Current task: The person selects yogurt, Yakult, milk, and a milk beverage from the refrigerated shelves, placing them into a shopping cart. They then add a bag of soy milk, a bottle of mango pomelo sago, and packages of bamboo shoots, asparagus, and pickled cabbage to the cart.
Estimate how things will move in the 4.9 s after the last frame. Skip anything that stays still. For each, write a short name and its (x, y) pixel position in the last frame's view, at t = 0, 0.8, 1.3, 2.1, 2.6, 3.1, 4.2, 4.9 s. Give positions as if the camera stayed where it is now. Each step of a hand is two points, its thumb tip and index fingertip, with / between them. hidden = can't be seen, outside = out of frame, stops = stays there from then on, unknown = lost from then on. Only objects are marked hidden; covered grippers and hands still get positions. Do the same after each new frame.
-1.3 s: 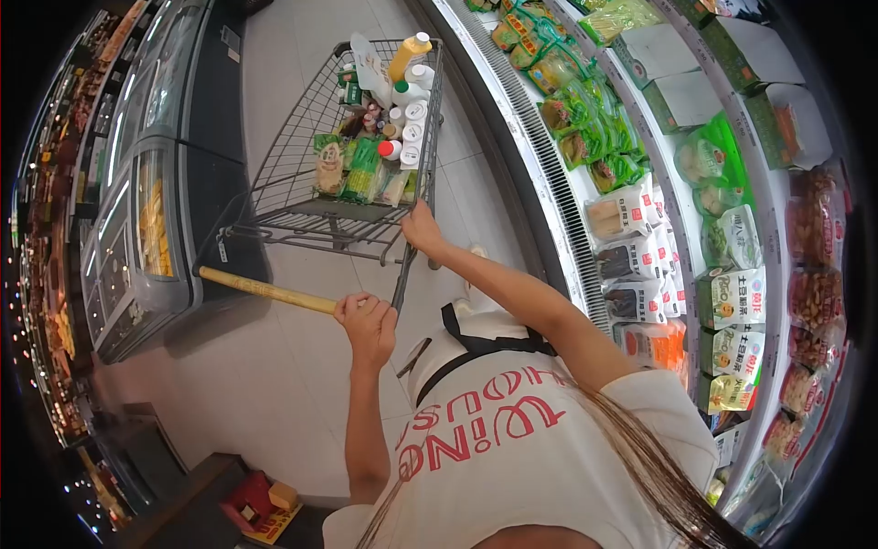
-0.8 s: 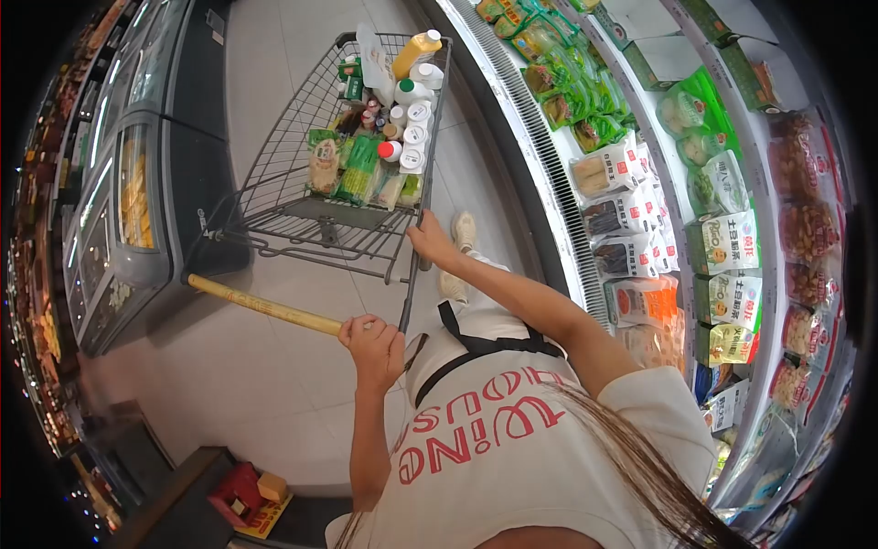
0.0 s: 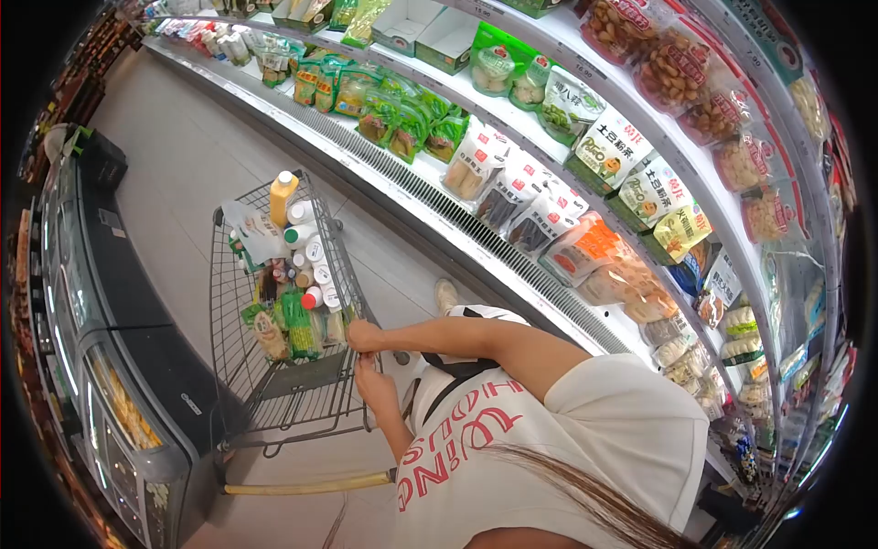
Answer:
wire shopping cart with yellow handle: (291, 334) (283, 329) (283, 329) (283, 329) (283, 329) (283, 329) (262, 329) (273, 323)
green pouch of pickled garlic: (495, 63) (495, 63) (482, 73) (409, 174) (413, 183) (305, 253) (303, 305) (297, 314)
left hand: (376, 370)/(369, 356) (467, 55)/(454, 27) (464, 55)/(462, 50) (378, 208)/(391, 195) (375, 226)/(387, 213) (276, 305)/(274, 305) (280, 318)/(278, 322) (336, 322)/(336, 324)
right hand: (349, 344)/(357, 342) (524, 92)/(533, 88) (507, 76)/(506, 77) (441, 119)/(424, 121) (435, 136)/(419, 138) (284, 226)/(274, 230) (313, 333)/(310, 324) (340, 325)/(333, 321)

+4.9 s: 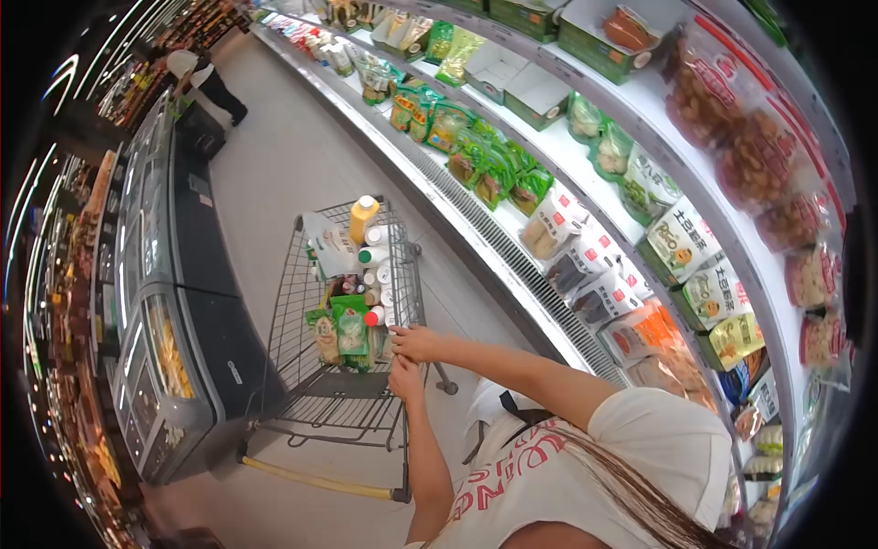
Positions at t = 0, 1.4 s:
wire shopping cart with yellow handle: (343, 340) (376, 404)
left hand: (402, 355)/(401, 356) (460, 444)/(456, 440)
right hand: (405, 358)/(399, 353) (460, 443)/(453, 434)

